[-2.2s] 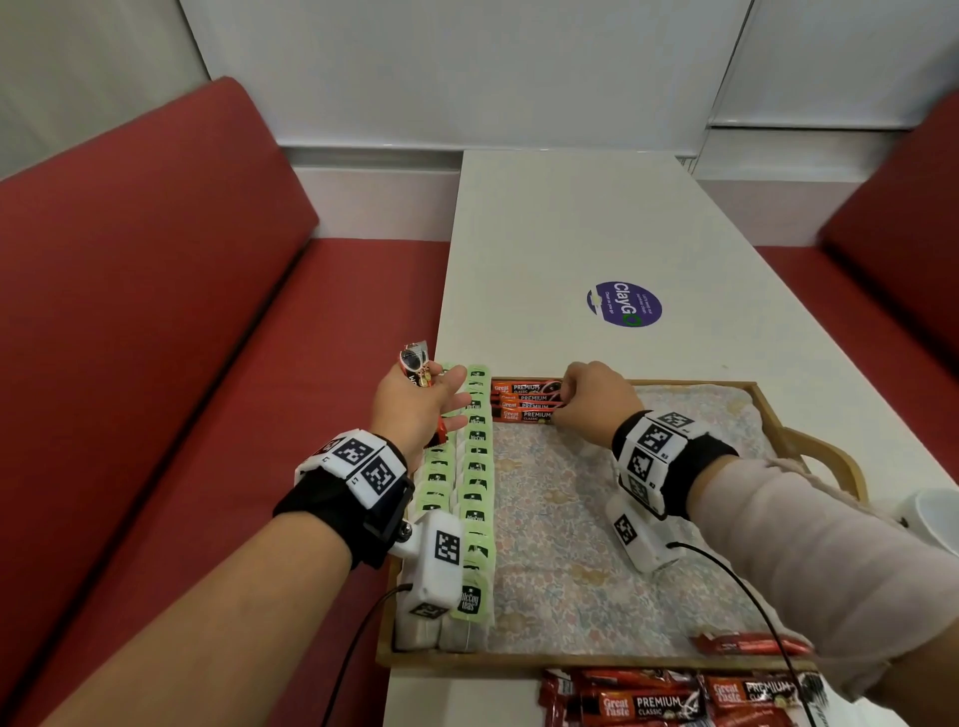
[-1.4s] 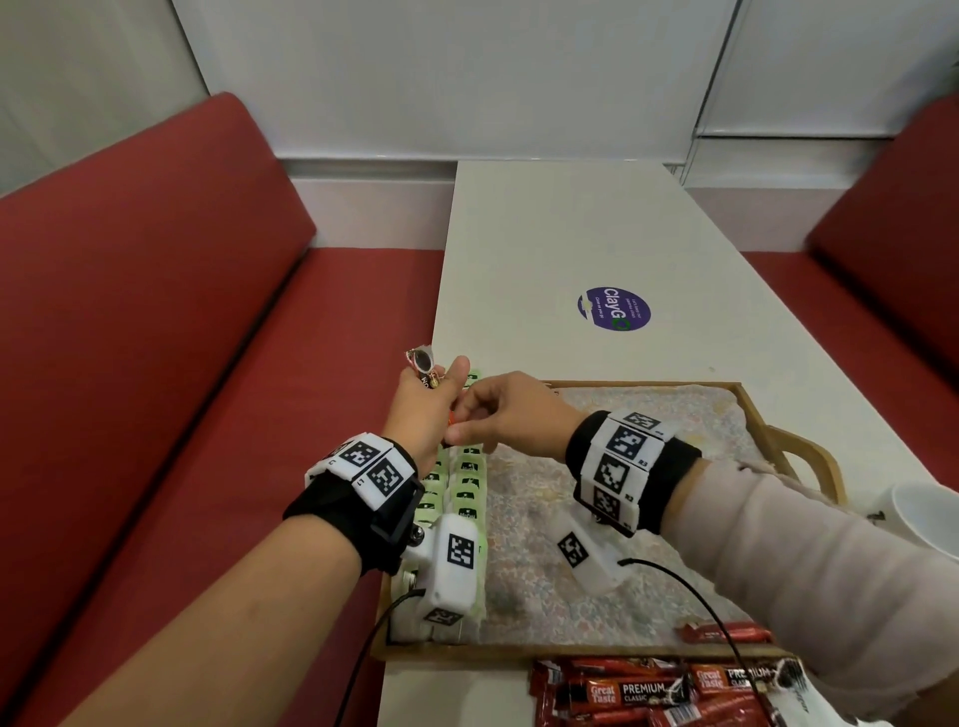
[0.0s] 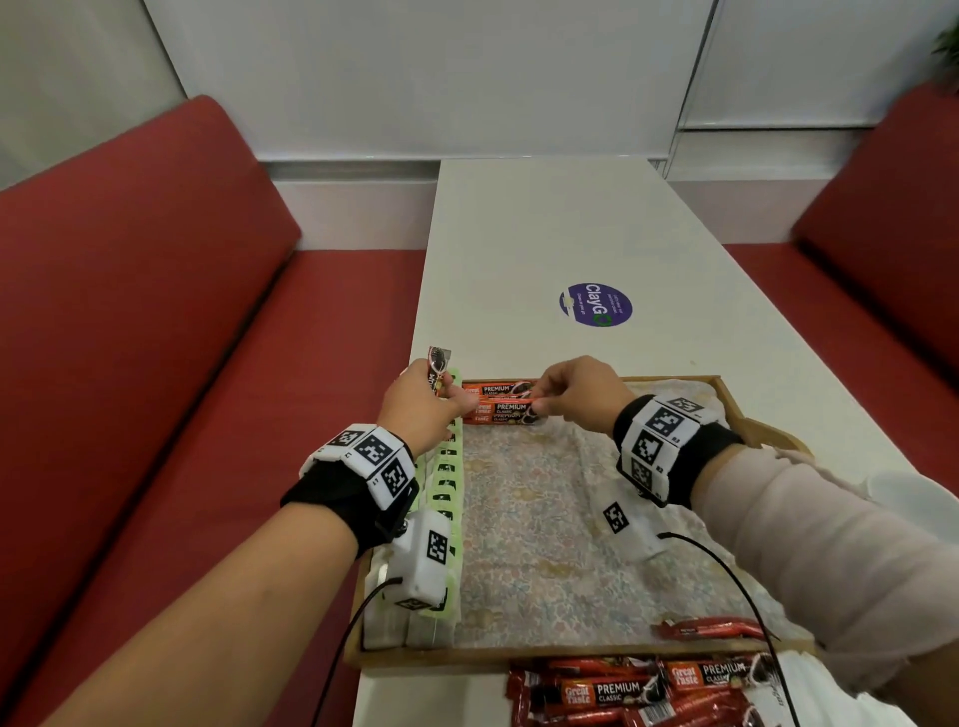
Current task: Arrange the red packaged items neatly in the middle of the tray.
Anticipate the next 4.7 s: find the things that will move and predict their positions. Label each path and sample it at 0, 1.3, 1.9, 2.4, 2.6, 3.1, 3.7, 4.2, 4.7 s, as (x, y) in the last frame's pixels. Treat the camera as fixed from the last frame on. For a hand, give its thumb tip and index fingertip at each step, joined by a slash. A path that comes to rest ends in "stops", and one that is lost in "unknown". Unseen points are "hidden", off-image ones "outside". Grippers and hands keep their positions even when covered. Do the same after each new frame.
red coffee sachet: (437, 375) (449, 384) (491, 412) (504, 434) stops
left hand: (472, 391)/(451, 382) (448, 399)/(464, 387) (484, 426)/(479, 390) (468, 411)/(472, 396) (482, 424)/(487, 417) (485, 434)/(499, 434) (562, 578)/(574, 582) (642, 714)/(658, 720) outside
right hand: (531, 406)/(533, 404) (519, 392)/(540, 378) (514, 419)/(508, 413) (538, 437)/(541, 431) (533, 432)/(537, 425) (530, 427)/(545, 411) (618, 593)/(609, 575) outside/(672, 698) outside/(663, 677)

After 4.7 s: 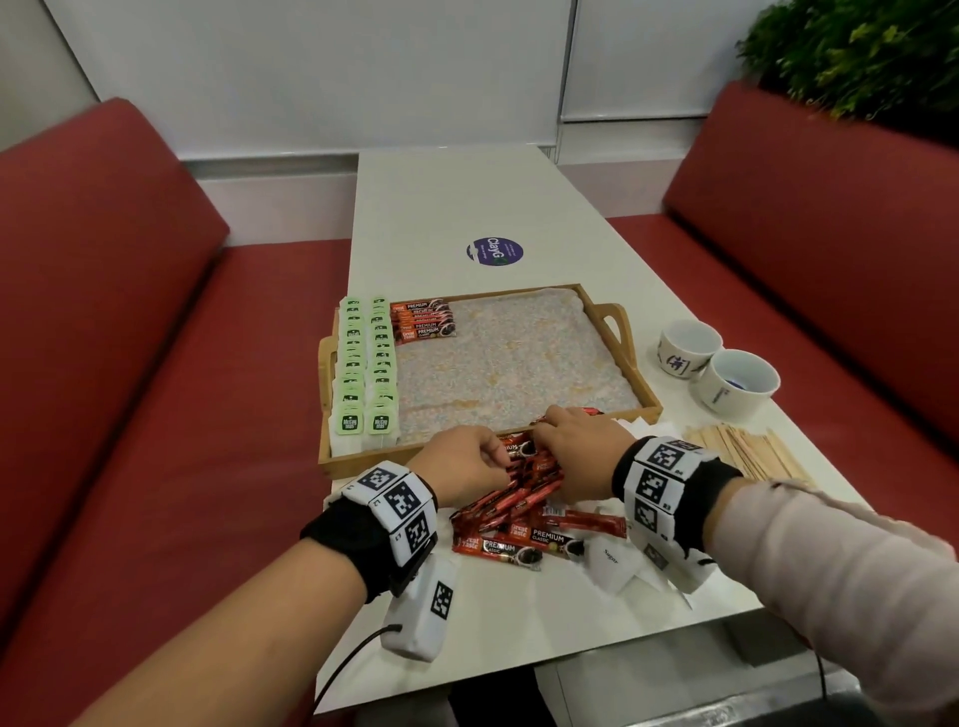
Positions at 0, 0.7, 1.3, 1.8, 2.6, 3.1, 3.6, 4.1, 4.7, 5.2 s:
bunch of red coffee sachets: (532, 472) (548, 446) (487, 373) (439, 334) (407, 322) (380, 292) (357, 286) stops
red coffee sachet: hidden hidden hidden hidden (435, 290) (445, 274) (418, 334) (417, 342) stops
left hand: (507, 473)/(511, 462) (495, 472)/(496, 458) (517, 382)/(499, 377) (444, 298)/(462, 289) (411, 295)/(425, 297) (395, 284)/(393, 283) (369, 279)/(363, 279) (364, 282)/(357, 282) stops
right hand: (538, 504)/(533, 441) (557, 463)/(533, 434) (492, 398)/(493, 390) (427, 363)/(426, 358) (401, 285)/(410, 298) (410, 275)/(431, 287) (440, 322)/(433, 320) (431, 348)/(430, 323) (423, 342)/(436, 309) (427, 336)/(439, 313)

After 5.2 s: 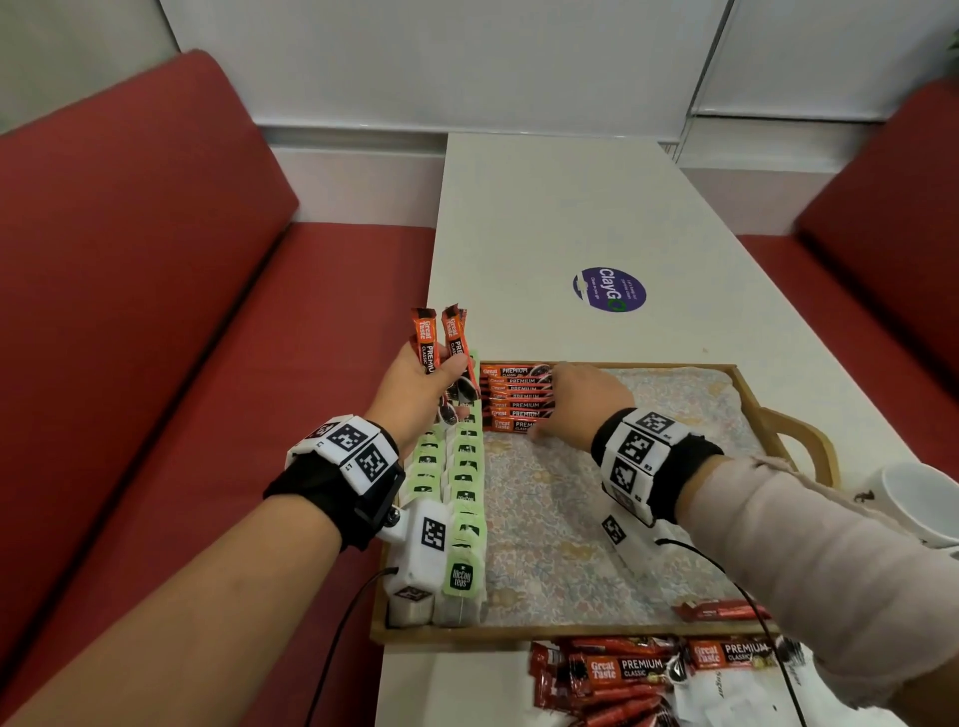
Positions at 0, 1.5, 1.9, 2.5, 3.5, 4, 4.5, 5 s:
bunch of red coffee sachets: (444, 357) (445, 354) (444, 354) (456, 348) (437, 361) (435, 362) (436, 361) (456, 383)
red coffee sachet: hidden hidden (456, 345) (477, 341) (525, 423) (526, 443) stops
red coffee sachet: hidden hidden hidden (450, 340) (433, 347) (434, 348) (435, 348) (463, 364)
left hand: (463, 357)/(453, 361) (469, 358)/(454, 349) (471, 358)/(455, 350) (474, 352)/(470, 350) (461, 358)/(450, 362) (459, 358)/(448, 362) (470, 358)/(453, 362) (500, 375)/(494, 374)
right hand: (527, 425)/(546, 390) (564, 426)/(564, 424) (553, 430)/(560, 421) (472, 376)/(488, 389) (559, 432)/(552, 421) (571, 436)/(570, 436) (557, 441)/(561, 431) (481, 356)/(485, 356)

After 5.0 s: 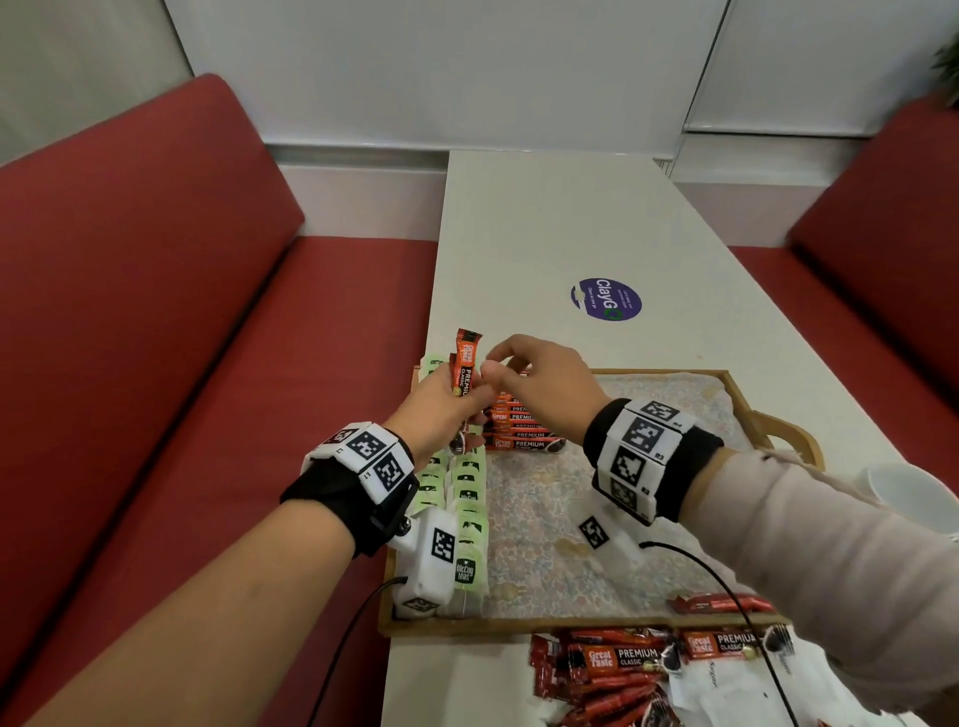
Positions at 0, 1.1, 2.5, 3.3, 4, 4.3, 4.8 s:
bunch of red coffee sachets: (458, 387) (456, 390) (473, 404) (528, 458) (536, 464) stops
red coffee sachet: (465, 369) (506, 412) (511, 455) (530, 450) stops
left hand: (500, 379)/(494, 378) (493, 392)/(474, 389) (476, 365)/(498, 377) (512, 451)/(505, 445) (526, 470)/(523, 469) (530, 468)/(528, 471) (565, 542)/(556, 536)
right hand: (482, 361)/(485, 361) (519, 416)/(519, 409) (521, 441)/(540, 432) (562, 458)/(554, 455) (571, 456)/(561, 448) (561, 454)/(565, 446) (589, 536)/(590, 523)

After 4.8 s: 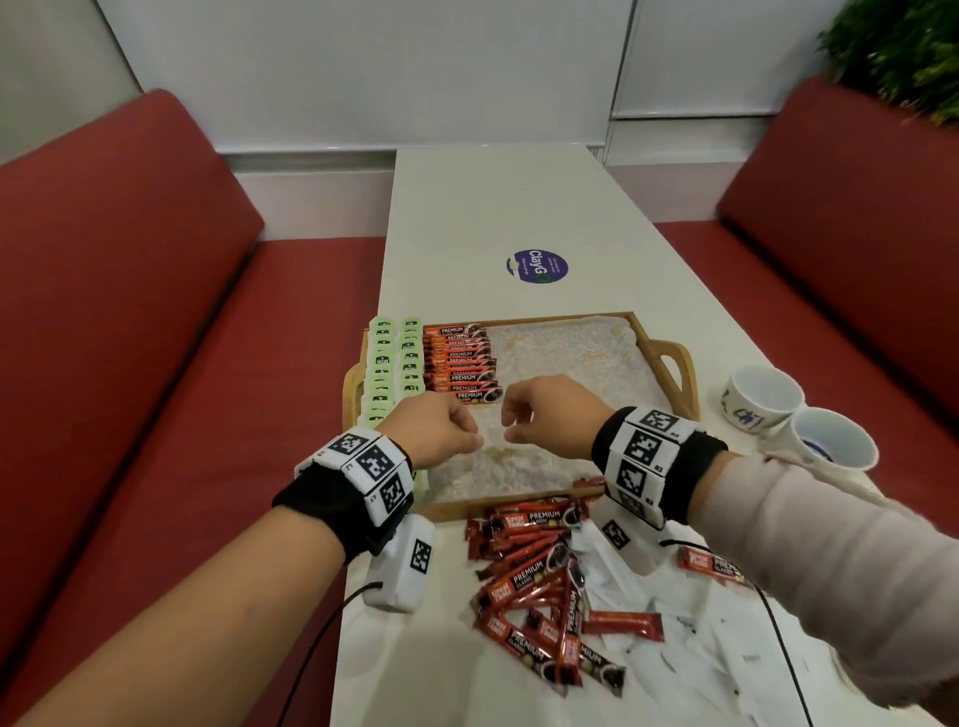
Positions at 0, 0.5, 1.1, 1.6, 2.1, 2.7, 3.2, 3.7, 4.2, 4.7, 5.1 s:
bunch of red coffee sachets: (527, 562) (523, 576) (514, 583) (494, 573) (483, 564) (480, 557) (472, 481) (452, 427) (414, 383) (420, 363) (415, 358)
red coffee sachet: hidden hidden hidden hidden hidden hidden hidden (477, 444) (497, 401) (467, 376) (466, 374)
left hand: (484, 438)/(476, 434) (507, 543)/(502, 534) (493, 633)/(481, 574) (480, 642)/(469, 569) (459, 631)/(450, 563) (458, 632)/(446, 565) (476, 505)/(442, 497) (453, 403)/(474, 391) (417, 349)/(427, 360) (461, 364)/(443, 357) (447, 356)/(433, 348)
right hand: (502, 432)/(504, 424) (575, 621)/(512, 540) (531, 611)/(512, 546) (514, 602)/(501, 537) (493, 584)/(492, 535) (496, 563)/(487, 539) (470, 512)/(482, 493) (428, 463)/(417, 443) (463, 385)/(466, 391) (477, 401)/(476, 383) (478, 388)/(477, 377)

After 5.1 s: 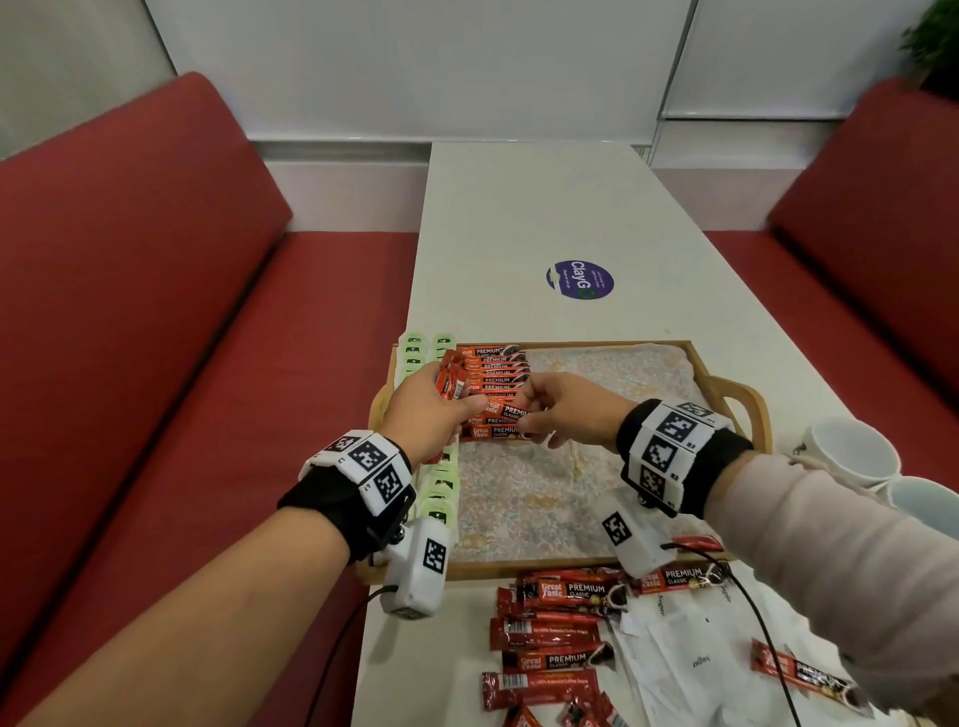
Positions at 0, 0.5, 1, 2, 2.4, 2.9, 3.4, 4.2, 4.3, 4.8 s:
bunch of red coffee sachets: (451, 390) (436, 389) (436, 391) (428, 420) (433, 416) (444, 423) (444, 424) (426, 404) (429, 406) (422, 403)
red coffee sachet: (506, 411) (505, 444) (495, 441) hidden hidden hidden hidden (486, 444) stops
red coffee sachet: hidden hidden hidden hidden (447, 437) (459, 441) (460, 439) (476, 418) (485, 422) (497, 451)
left hand: (487, 389)/(472, 379) (477, 384)/(458, 386) (477, 387)/(457, 390) (429, 364)/(444, 392) (435, 374)/(450, 395) (451, 389)/(464, 403) (451, 393)/(468, 400) (450, 391)/(440, 385) (453, 395)/(445, 386) (437, 383)/(431, 385)
right hand: (518, 426)/(519, 415) (534, 450)/(531, 437) (512, 434)/(521, 434) (463, 425)/(482, 428) (449, 461)/(460, 432) (454, 482)/(472, 444) (457, 477)/(466, 437) (500, 429)/(499, 433) (508, 431)/(511, 437) (531, 445)/(532, 441)

